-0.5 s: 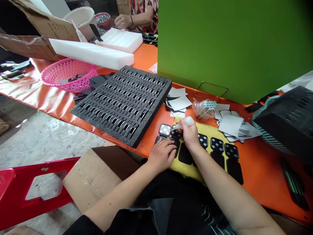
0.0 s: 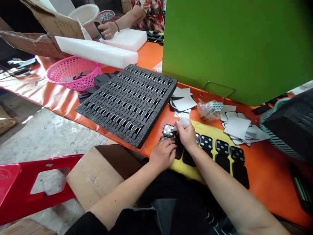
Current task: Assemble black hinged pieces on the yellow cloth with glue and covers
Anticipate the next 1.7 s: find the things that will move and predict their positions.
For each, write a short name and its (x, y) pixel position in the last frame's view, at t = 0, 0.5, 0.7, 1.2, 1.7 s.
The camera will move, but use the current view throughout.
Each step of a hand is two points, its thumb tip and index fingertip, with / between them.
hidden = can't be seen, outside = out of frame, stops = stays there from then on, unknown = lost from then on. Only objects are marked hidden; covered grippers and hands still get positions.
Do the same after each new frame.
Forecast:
small white glue bottle: (183, 123) (182, 118) (201, 122) (275, 158) (276, 158)
right hand: (178, 122)/(178, 122) (177, 117)/(177, 118) (200, 118)/(195, 120) (273, 156)/(275, 154) (294, 173)/(286, 172)

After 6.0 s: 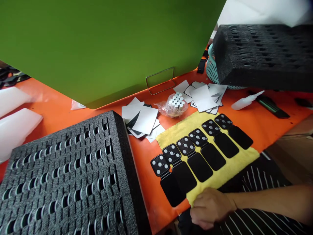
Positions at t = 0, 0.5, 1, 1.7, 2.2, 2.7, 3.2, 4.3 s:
black square cover: hidden hidden hidden hidden hidden (288, 130) (311, 141) (244, 123)
right hand: (195, 217)/(200, 215) (202, 225)/(203, 223) (269, 195)/(234, 174) (265, 122)/(261, 109) (271, 131)/(264, 121) (281, 125)/(281, 127) (300, 132)/(289, 133) (241, 119)/(243, 120)

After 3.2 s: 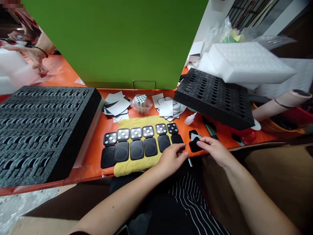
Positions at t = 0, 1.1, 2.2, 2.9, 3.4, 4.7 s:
black square cover: (195, 146) (172, 128) stops
left hand: (187, 153)/(187, 149) (186, 155)/(181, 139) (185, 154)/(181, 139) (185, 154)/(181, 140) (185, 155)/(181, 139) (186, 151)/(184, 147)
right hand: (198, 142)/(197, 144) (176, 127)/(179, 130) (175, 127)/(178, 131) (172, 126)/(177, 128) (175, 134)/(170, 132) (190, 143)/(192, 146)

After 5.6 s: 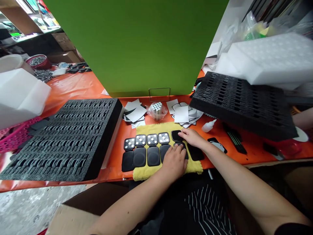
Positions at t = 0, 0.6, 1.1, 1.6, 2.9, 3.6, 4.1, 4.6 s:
black square cover: hidden hidden hidden hidden hidden (167, 156) (165, 139) (164, 138)
left hand: (188, 160)/(187, 150) (187, 161)/(187, 150) (187, 161)/(187, 150) (188, 162)/(187, 150) (194, 165)/(200, 169) (164, 156)/(163, 162) (168, 157)/(169, 157) (169, 156)/(170, 153)
right hand: (179, 133)/(184, 138) (178, 133)/(183, 137) (176, 133)/(182, 134) (180, 143)/(175, 141) (214, 159)/(214, 160) (172, 151)/(176, 155) (168, 137)/(171, 139) (166, 137)/(169, 139)

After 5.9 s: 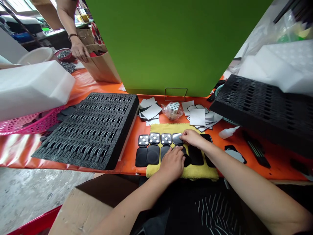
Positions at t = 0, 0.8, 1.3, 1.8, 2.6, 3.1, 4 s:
black square cover: hidden hidden (182, 151) (168, 152) (166, 139) stops
left hand: (184, 158)/(185, 155) (184, 158)/(185, 153) (182, 159)/(183, 160) (164, 152)/(166, 152) (170, 160)/(172, 153) stops
right hand: (180, 137)/(183, 140) (181, 147)/(176, 144) (187, 153)/(184, 153) (173, 145)/(176, 147) (167, 136)/(171, 139) (167, 136)/(171, 139) (166, 149)/(162, 145)

